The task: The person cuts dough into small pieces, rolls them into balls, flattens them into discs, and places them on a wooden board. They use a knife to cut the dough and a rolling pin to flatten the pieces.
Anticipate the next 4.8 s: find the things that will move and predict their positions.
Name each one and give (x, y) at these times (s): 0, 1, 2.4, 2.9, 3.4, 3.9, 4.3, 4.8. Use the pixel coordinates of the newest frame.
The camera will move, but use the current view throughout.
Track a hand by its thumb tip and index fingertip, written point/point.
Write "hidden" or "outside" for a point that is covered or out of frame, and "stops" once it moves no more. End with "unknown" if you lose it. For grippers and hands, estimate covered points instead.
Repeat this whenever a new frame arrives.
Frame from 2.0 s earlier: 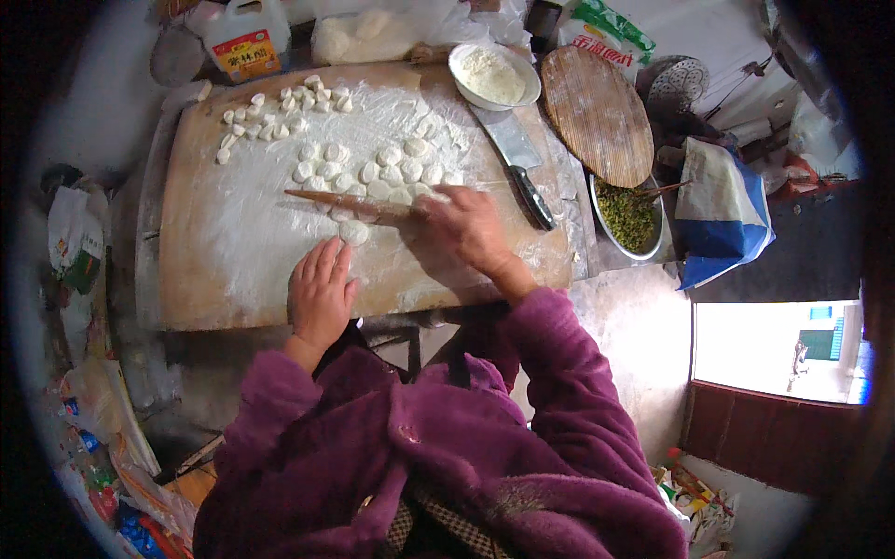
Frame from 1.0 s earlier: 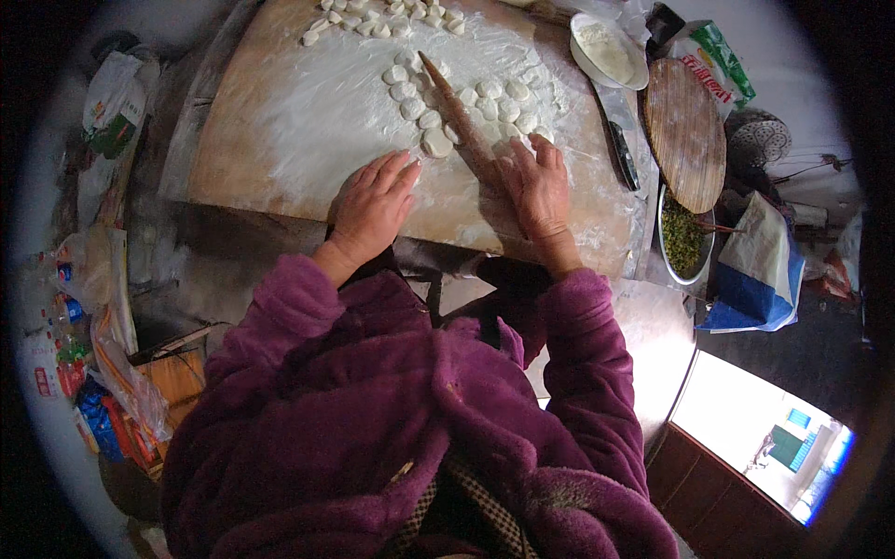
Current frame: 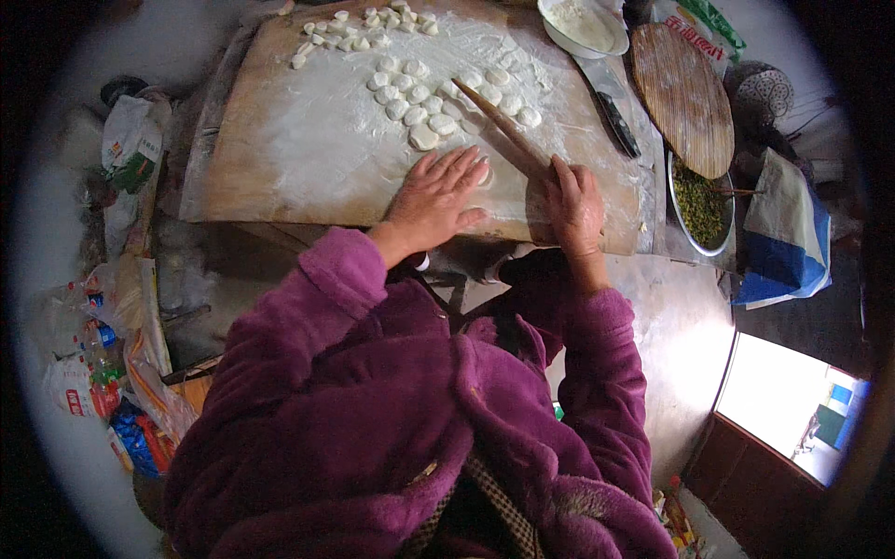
tapered wooden rolling pin: (515, 137) (481, 169) (473, 161) (470, 201) (467, 169) (472, 203) (466, 187) (451, 160)
white dough disc: (481, 173) (470, 176) (470, 176) (470, 176) (466, 168) (466, 181) (466, 181) (449, 176)
left hand: (478, 212)/(481, 163) (428, 200)/(421, 146) (434, 213)/(406, 142) (431, 236)/(409, 163) (429, 213)/(403, 144) (426, 235)/(405, 160) (423, 210)/(400, 166) (443, 166)/(441, 186)
right hand: (552, 186)/(554, 157) (523, 195)/(516, 162) (509, 183)/(510, 154) (505, 199)/(509, 162) (506, 194)/(513, 158) (505, 196)/(515, 162) (506, 213)/(499, 183) (483, 213)/(487, 180)

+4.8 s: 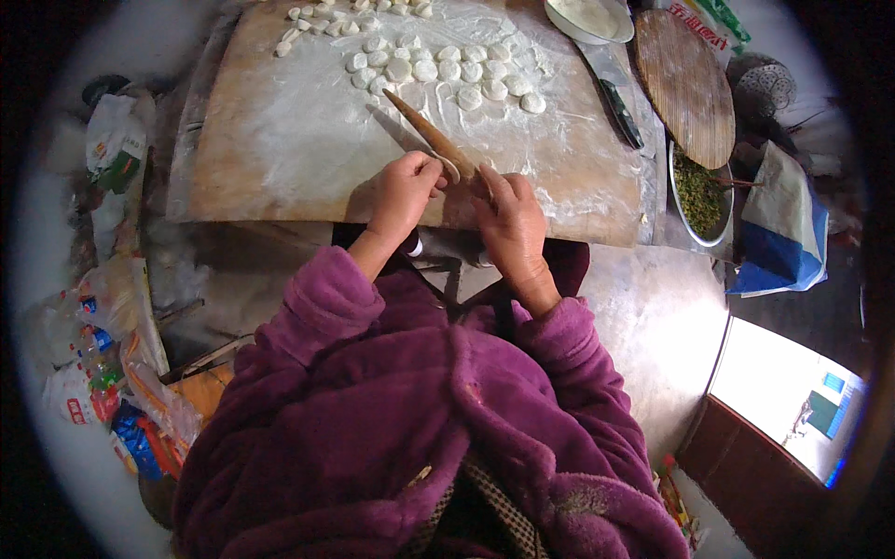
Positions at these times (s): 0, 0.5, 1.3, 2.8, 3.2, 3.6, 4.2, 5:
tapered wooden rolling pin: (447, 150) (439, 145) (514, 144) (463, 135) (446, 160) (442, 160) (440, 183) (434, 191)
white dough disc: (446, 168) (435, 164) (386, 88) (440, 166) stops
left hand: (440, 156)/(437, 176) (435, 152)/(435, 161) (388, 114)/(374, 110) (382, 146)/(367, 120) (405, 205)/(376, 144) (405, 194)/(369, 132) (396, 206)/(369, 139) (387, 203)/(360, 139)
right hand: (481, 204)/(485, 170) (471, 198)/(471, 165) (527, 186)/(527, 166) (512, 172)/(506, 147) (497, 171)/(486, 140) (495, 177)/(489, 138) (498, 190)/(490, 149) (494, 206)/(480, 164)

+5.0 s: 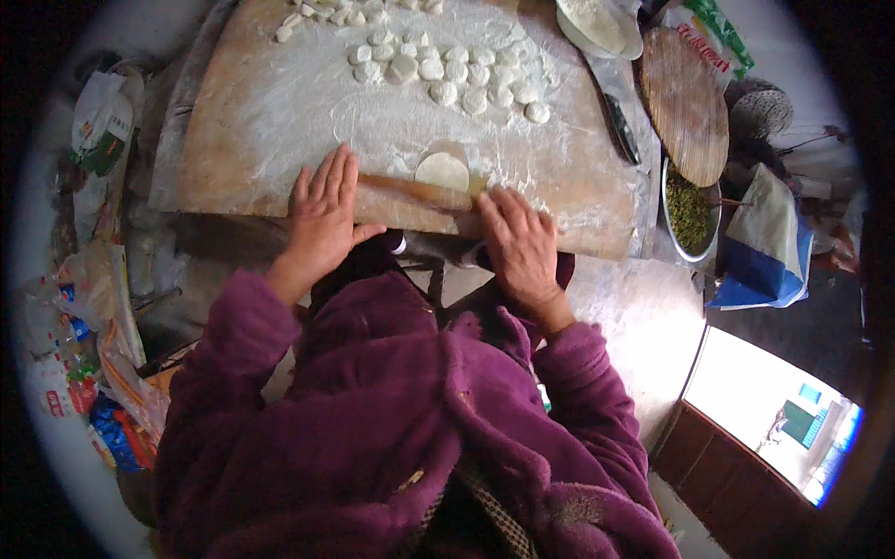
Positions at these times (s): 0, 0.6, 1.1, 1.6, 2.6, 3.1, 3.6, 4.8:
tapered wooden rolling pin: (431, 194) (442, 175) (437, 191) (445, 153) (538, 104) (539, 103) (537, 101) (357, 151)
white dough disc: (442, 173) (442, 173) (442, 173) (442, 173) (283, 131) (288, 130) (310, 131) (345, 168)
left hand: (380, 203)/(358, 135) (377, 203)/(351, 136) (387, 229)/(359, 151) (389, 191)/(355, 126) (283, 120)/(267, 106) (280, 117)/(276, 117) (308, 122)/(309, 122) (320, 181)/(278, 132)
right hand: (490, 213)/(481, 170) (494, 203)/(501, 163) (498, 188)/(496, 150) (498, 175)/(495, 147) (560, 163)/(572, 146) (560, 163)/(573, 146) (561, 163)/(572, 148) (402, 157)/(396, 127)

